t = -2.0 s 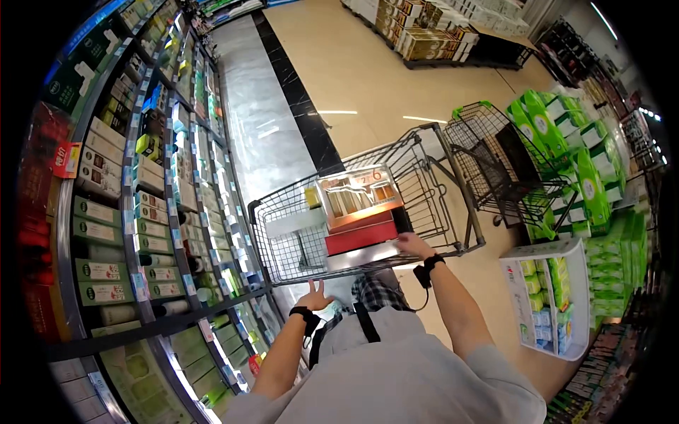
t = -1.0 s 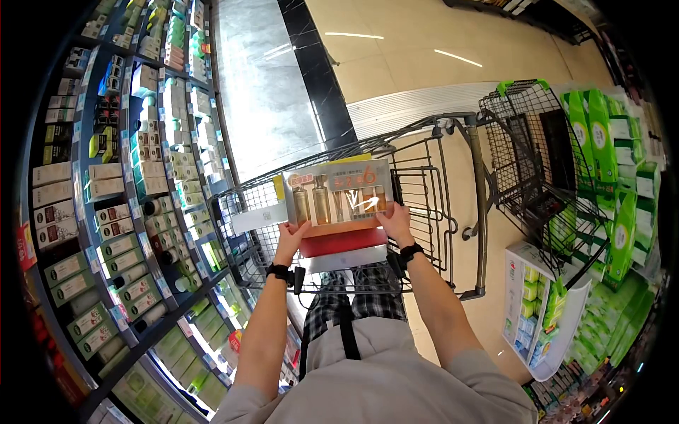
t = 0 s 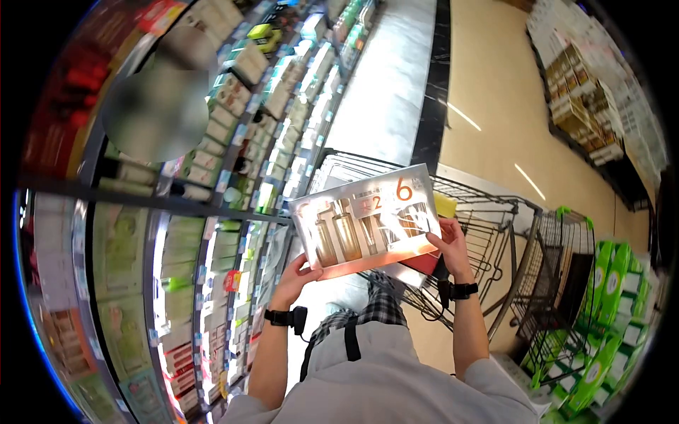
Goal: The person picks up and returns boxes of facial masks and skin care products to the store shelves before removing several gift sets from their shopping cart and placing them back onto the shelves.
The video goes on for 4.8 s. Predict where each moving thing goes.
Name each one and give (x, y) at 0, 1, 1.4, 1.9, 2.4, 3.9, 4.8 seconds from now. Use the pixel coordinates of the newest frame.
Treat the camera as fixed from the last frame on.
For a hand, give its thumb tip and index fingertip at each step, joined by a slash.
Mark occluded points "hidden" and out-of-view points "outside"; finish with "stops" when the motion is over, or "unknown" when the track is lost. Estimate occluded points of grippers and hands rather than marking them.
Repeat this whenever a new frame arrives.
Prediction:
orange and silver skincare gift set: (366, 222) (123, 349) (73, 366) (70, 351) (70, 344) (68, 332) (68, 332)
large gray wire shopping cart: (424, 238) (424, 238) (424, 238) (424, 238) (424, 238) (424, 238) (409, 233)
left hand: (320, 270)/(315, 250) (157, 406)/(147, 403) (111, 422)/(104, 418) (101, 402)/(100, 399) (96, 396)/(95, 393) (136, 371)/(123, 372) (326, 289)/(324, 261)
right hand: (429, 233)/(436, 221) (122, 348)/(110, 332) (70, 367)/(57, 355) (65, 339)/(59, 330) (64, 332)/(57, 324) (195, 315)/(180, 297) (391, 302)/(389, 284)

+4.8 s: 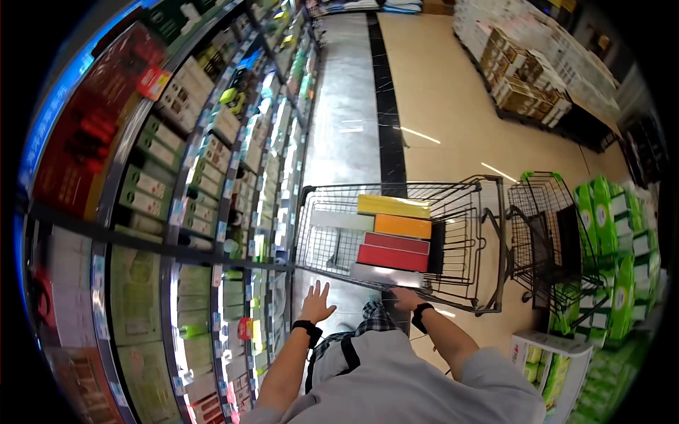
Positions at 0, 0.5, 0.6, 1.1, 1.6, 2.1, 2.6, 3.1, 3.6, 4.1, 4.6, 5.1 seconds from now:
green and white skincare gift set: (342, 222) (342, 222) (342, 222) (342, 222) (342, 222) (342, 222) (342, 222) (342, 222) (322, 325) (319, 330) (306, 366) (262, 410)
large gray wire shopping cart: (395, 238) (399, 255) (394, 262) (383, 294) (386, 331) (375, 350) (369, 348) (374, 341) stops
left hand: (335, 305)/(327, 280) (329, 314)/(328, 289) (329, 318)/(330, 293) (325, 335)/(326, 318) (326, 368)/(325, 349) (319, 390)/(321, 371) (319, 397)/(317, 377) (304, 361)/(297, 345) (298, 328)/(302, 312) (294, 337)/(295, 324) (282, 386)/(263, 364) outside
right hand: (397, 301)/(390, 286) (398, 317)/(393, 304) (399, 321)/(397, 308) (406, 354)/(421, 330) (404, 381)/(417, 358) (399, 396)/(409, 378) (390, 402)/(406, 388) (358, 358)/(361, 348) (336, 328)/(334, 314) (337, 338)/(332, 325) (323, 376)/(309, 363) outside

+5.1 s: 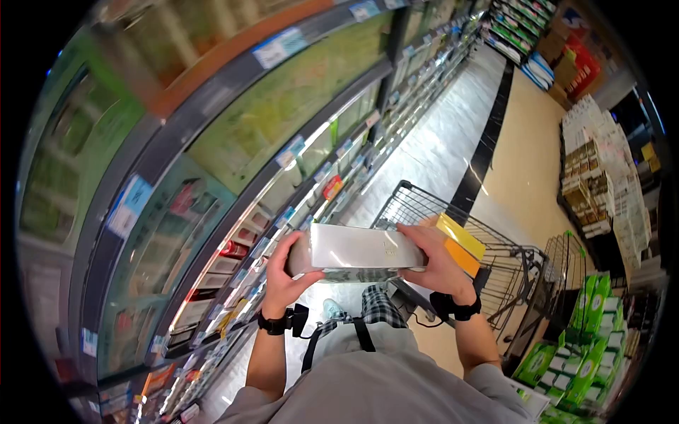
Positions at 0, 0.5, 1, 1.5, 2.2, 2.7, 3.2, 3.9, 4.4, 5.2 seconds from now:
green and white skincare gift set: (355, 252) (302, 241) (131, 205) (26, 221) (45, 179) (56, 166) (63, 172) stops
lilac and silver skincare gift set: (426, 282) (426, 282) (426, 282) (426, 282) (426, 282) (426, 282) (426, 282) (426, 282) (394, 304) (391, 315)
left hand: (322, 272)/(300, 231) (228, 295)/(208, 256) (89, 343)/(60, 313) unknown
right hand: (403, 275)/(401, 225) (377, 233)/(371, 217) (262, 134)/(263, 123) (54, 138)/(57, 101) (98, 98)/(97, 39) (99, 153)/(85, 106) (227, 240)/(214, 200) (436, 302)/(441, 296) (453, 305)/(453, 306) (453, 309)/(450, 311)

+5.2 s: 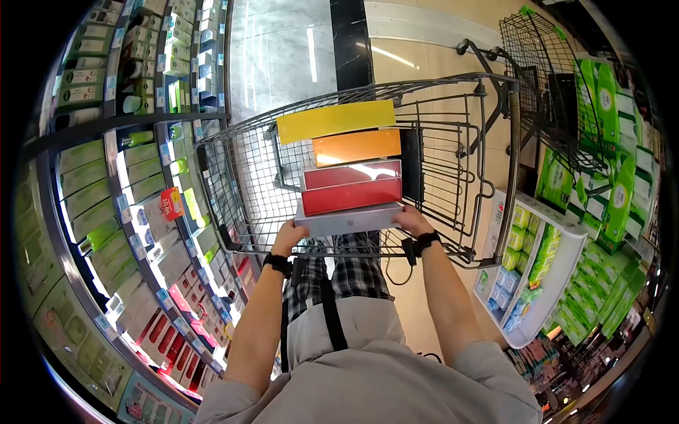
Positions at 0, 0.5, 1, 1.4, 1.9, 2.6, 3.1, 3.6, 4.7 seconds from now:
lilac and silver skincare gift set: (349, 220) (353, 237) (315, 292) (240, 410) outside outside outside outside outside
left hand: (306, 228)/(304, 224) (297, 260)/(292, 232) (243, 306)/(215, 263) (195, 389)/(161, 360) outside outside outside outside outside
right hand: (392, 217)/(394, 215) (412, 248)/(414, 214) (431, 311)/(437, 281) outside outside outside outside outside outside

